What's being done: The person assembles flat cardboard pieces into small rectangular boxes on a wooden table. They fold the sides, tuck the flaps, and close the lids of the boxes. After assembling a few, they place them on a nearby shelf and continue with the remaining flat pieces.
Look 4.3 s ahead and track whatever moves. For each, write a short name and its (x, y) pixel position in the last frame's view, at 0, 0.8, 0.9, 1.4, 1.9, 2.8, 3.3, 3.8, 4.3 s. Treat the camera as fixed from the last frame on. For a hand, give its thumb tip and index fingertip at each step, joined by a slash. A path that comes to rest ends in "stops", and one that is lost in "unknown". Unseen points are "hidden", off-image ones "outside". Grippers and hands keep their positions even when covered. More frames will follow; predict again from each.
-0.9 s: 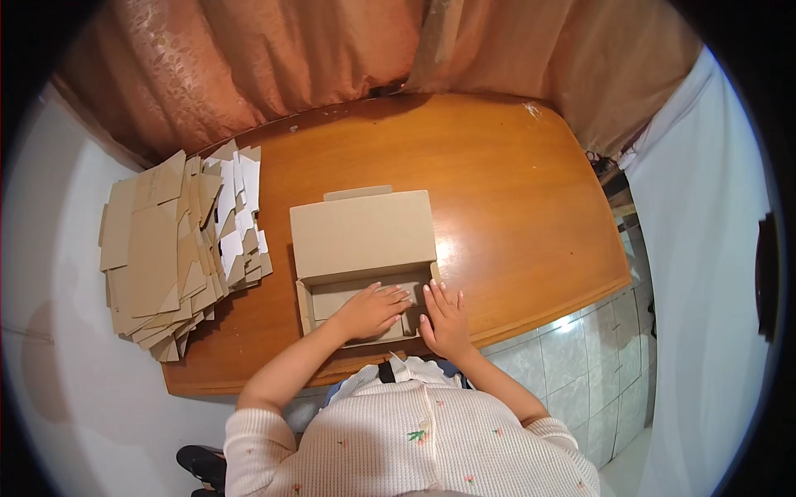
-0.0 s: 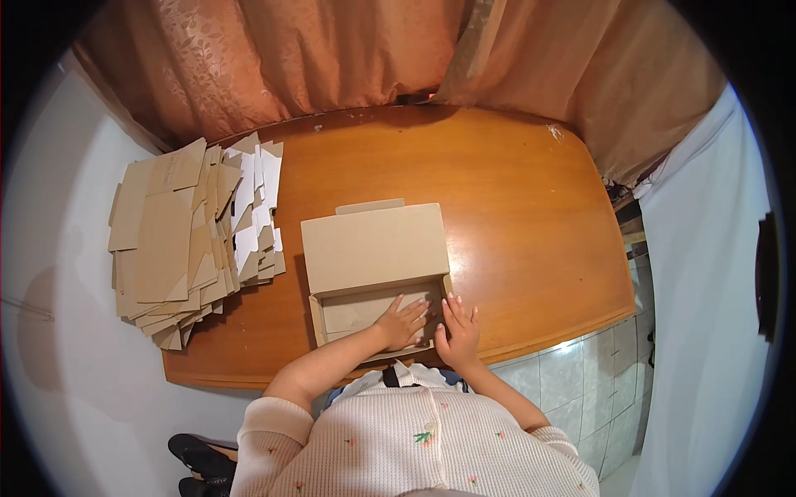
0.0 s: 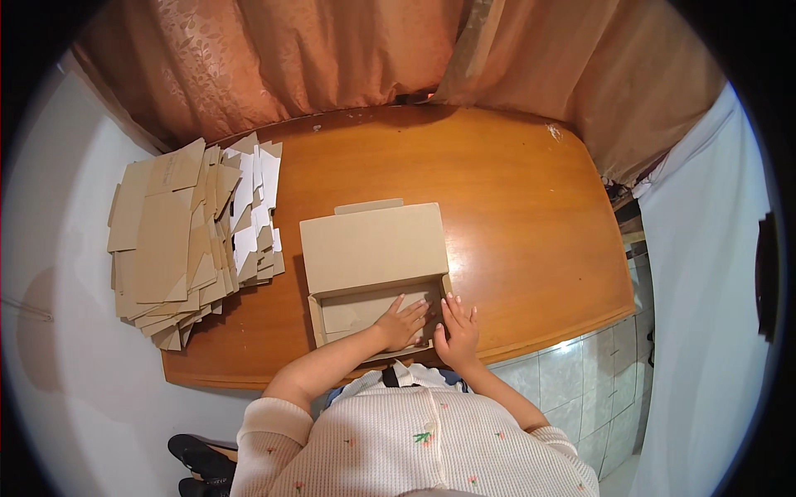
brown cardboard box: (377, 281) (381, 265) (388, 257) (402, 244) (402, 241) (443, 240) (455, 273) (459, 274) (451, 272)
left hand: (418, 340)/(424, 318) (422, 311)/(423, 290) (412, 301)/(413, 276) (378, 301)/(379, 271) (371, 276)/(337, 247) (434, 292)/(396, 251) (428, 298)/(378, 276) (445, 296)/(369, 267) (431, 301)/(380, 278)
right hand: (441, 327)/(444, 301) (441, 312)/(446, 289) (443, 307)/(449, 283) (454, 291)/(457, 272) (452, 291)/(452, 275) (484, 229)/(492, 218) (494, 266)/(515, 234) (488, 288)/(515, 245) (481, 299)/(507, 257)

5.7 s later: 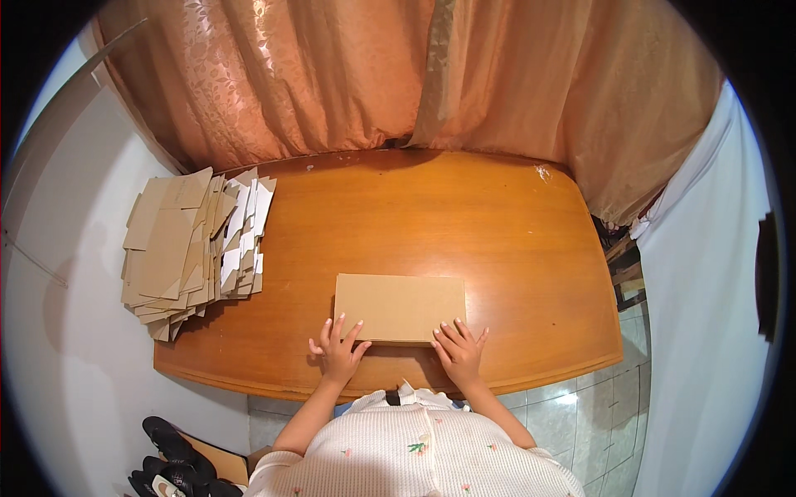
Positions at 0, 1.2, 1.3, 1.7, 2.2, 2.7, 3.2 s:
brown cardboard box: (400, 309) (393, 304) (393, 305) (389, 311) (393, 312) (366, 330) (245, 487)
left hand: (367, 343)/(359, 325) (390, 342)/(387, 326) (386, 339)/(383, 322) (380, 337)/(364, 309) (388, 358)/(360, 335) (372, 378)/(344, 359) outside
right hand: (435, 344)/(436, 333) (427, 307)/(441, 278) (433, 311)/(446, 285) (420, 349)/(432, 321) (424, 349)/(431, 325) (408, 362)/(407, 335) outside/(302, 474)

